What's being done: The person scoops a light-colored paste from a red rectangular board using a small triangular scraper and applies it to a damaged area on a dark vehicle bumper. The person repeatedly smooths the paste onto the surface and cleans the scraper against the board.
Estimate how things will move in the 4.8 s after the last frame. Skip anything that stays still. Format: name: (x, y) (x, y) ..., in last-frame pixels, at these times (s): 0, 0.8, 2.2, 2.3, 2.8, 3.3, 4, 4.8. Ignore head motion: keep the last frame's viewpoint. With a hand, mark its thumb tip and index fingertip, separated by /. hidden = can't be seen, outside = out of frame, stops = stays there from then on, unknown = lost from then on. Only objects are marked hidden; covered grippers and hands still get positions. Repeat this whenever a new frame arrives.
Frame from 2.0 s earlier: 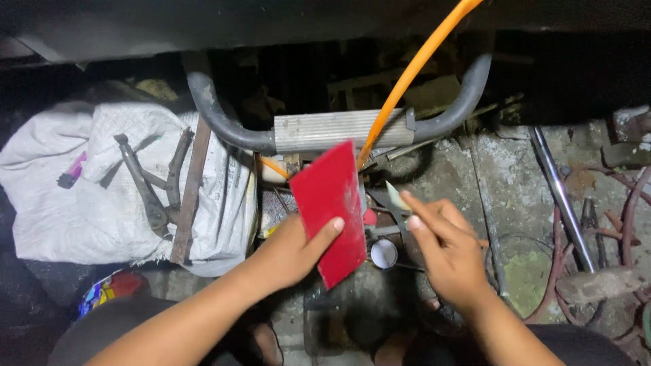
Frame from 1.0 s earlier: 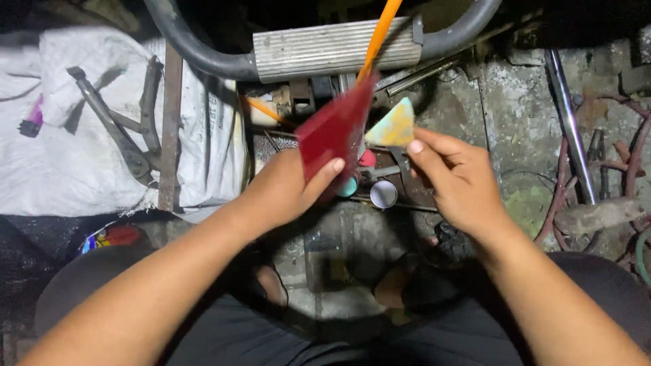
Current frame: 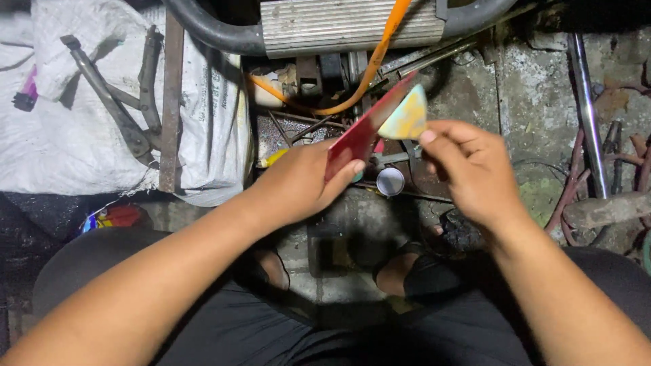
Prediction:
red rectangular board: (366, 126) (334, 113) (385, 175) (386, 168) (334, 131) (337, 108) (339, 138) (326, 106)
yellow triangular scraper: (409, 119) (383, 135) hidden hidden (399, 122) (383, 144) (410, 128) (396, 134)
left hand: (360, 165)/(340, 165) (339, 151)/(350, 113) (329, 174)/(376, 138) (326, 172)/(373, 135) (350, 146)/(350, 150) (342, 142)/(339, 109) (349, 150)/(349, 160) (338, 145)/(346, 108)
right hand: (425, 138)/(413, 131) (398, 148)/(385, 138) (403, 164)/(410, 181) (403, 161)/(412, 181) (420, 144)/(410, 116) (403, 153)/(388, 143) (434, 151)/(427, 119) (415, 147)/(404, 138)

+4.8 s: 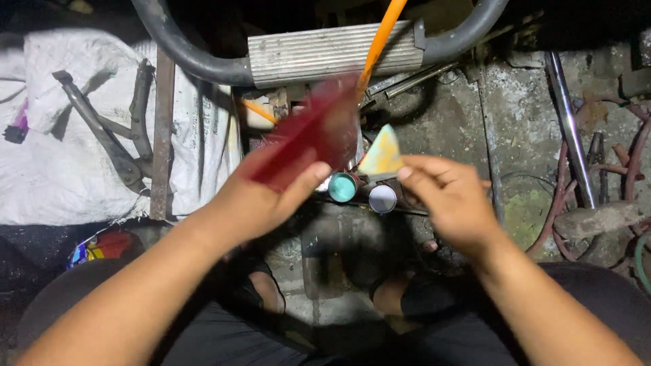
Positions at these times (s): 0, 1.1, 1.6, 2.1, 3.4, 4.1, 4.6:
red rectangular board: (313, 137) (314, 132) (337, 155) (292, 121) (320, 138) (336, 145) (324, 121)
yellow triangular scraper: (384, 159) (380, 167) (405, 138) (383, 153) (383, 146) (414, 159) (394, 160)
left hand: (326, 174)/(333, 138) (326, 168)/(323, 143) (336, 181)/(331, 182) (320, 154)/(315, 145) (328, 170)/(323, 149) (313, 139)/(322, 131) (319, 140)/(325, 127)
right hand: (402, 171)/(391, 162) (399, 176)/(384, 163) (420, 159)/(410, 138) (401, 171)/(388, 158) (397, 170)/(387, 152) (390, 183)/(379, 172) (376, 171)/(380, 162)

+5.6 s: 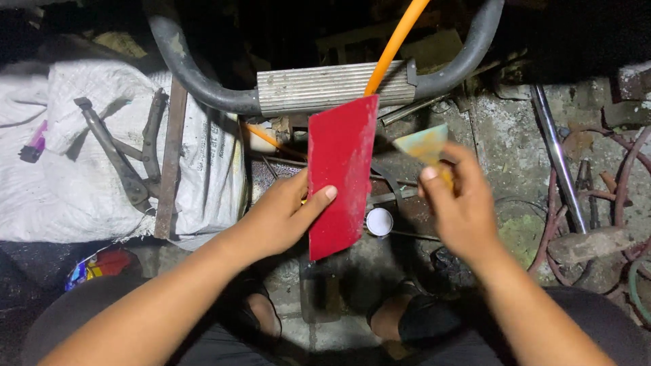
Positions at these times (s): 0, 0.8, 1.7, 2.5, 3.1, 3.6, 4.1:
red rectangular board: (341, 173) (379, 170) (329, 182) (344, 163) (320, 155) (357, 162) (329, 175)
yellow triangular scraper: (427, 148) hidden (372, 169) (383, 170) (371, 172) (371, 176) (384, 161)
left hand: (333, 190)/(336, 190) (331, 199)/(363, 163) (318, 170)/(327, 144) (335, 192)/(336, 164) (315, 162)/(322, 143) (336, 197)/(353, 163) (326, 173)/(324, 146)
right hand: (422, 173)/(420, 156) (386, 193)/(378, 188) (390, 186)/(378, 171) (398, 180)/(382, 175) (393, 191)/(379, 174) (389, 184)/(372, 179) (401, 181)/(390, 158)

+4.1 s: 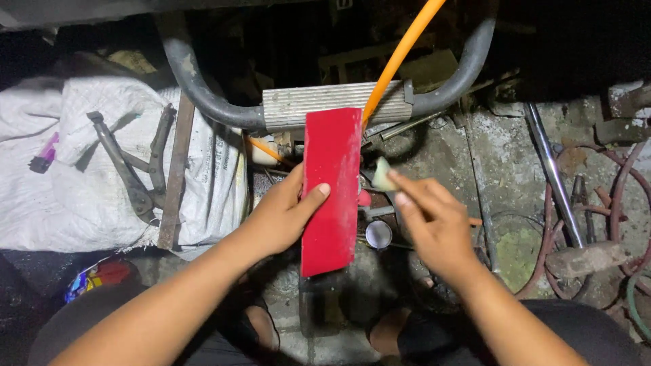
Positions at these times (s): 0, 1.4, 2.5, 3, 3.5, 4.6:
red rectangular board: (332, 189) (341, 192) (364, 218) (341, 158) (311, 157) (324, 187)
yellow triangular scraper: (384, 177) (370, 189) (446, 168) (435, 181) (376, 199) (361, 195)
left hand: (329, 188)/(327, 161) (338, 195)/(339, 175) (331, 213)/(380, 219) (289, 169)/(290, 135) (326, 190)/(321, 159) (326, 204)/(325, 207)
right hand: (401, 196)/(390, 174) (389, 211)/(376, 190) (445, 187)/(431, 203) (394, 219)/(420, 216) (380, 210)/(378, 215) (379, 215)/(364, 195)

